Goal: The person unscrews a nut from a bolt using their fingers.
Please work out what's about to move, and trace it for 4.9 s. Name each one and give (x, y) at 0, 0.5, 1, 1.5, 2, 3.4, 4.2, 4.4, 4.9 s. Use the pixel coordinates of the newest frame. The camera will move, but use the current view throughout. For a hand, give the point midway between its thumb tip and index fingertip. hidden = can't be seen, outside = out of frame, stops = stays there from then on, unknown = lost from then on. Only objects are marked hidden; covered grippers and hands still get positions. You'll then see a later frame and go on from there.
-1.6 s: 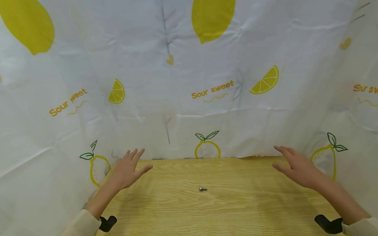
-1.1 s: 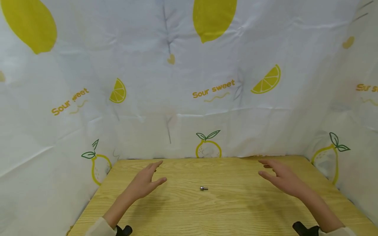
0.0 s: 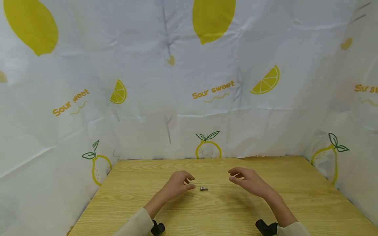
silver metal bolt: (204, 189) (204, 189) (204, 188) (205, 179) (205, 169) stops
small silver nut: (203, 189) (203, 189) (203, 184) (204, 179) (205, 169) (207, 167) stops
left hand: (199, 185) (207, 190) (209, 190) (209, 182) (210, 172) stops
right hand: (233, 176) (227, 177) (223, 174) (215, 169) (211, 166) stops

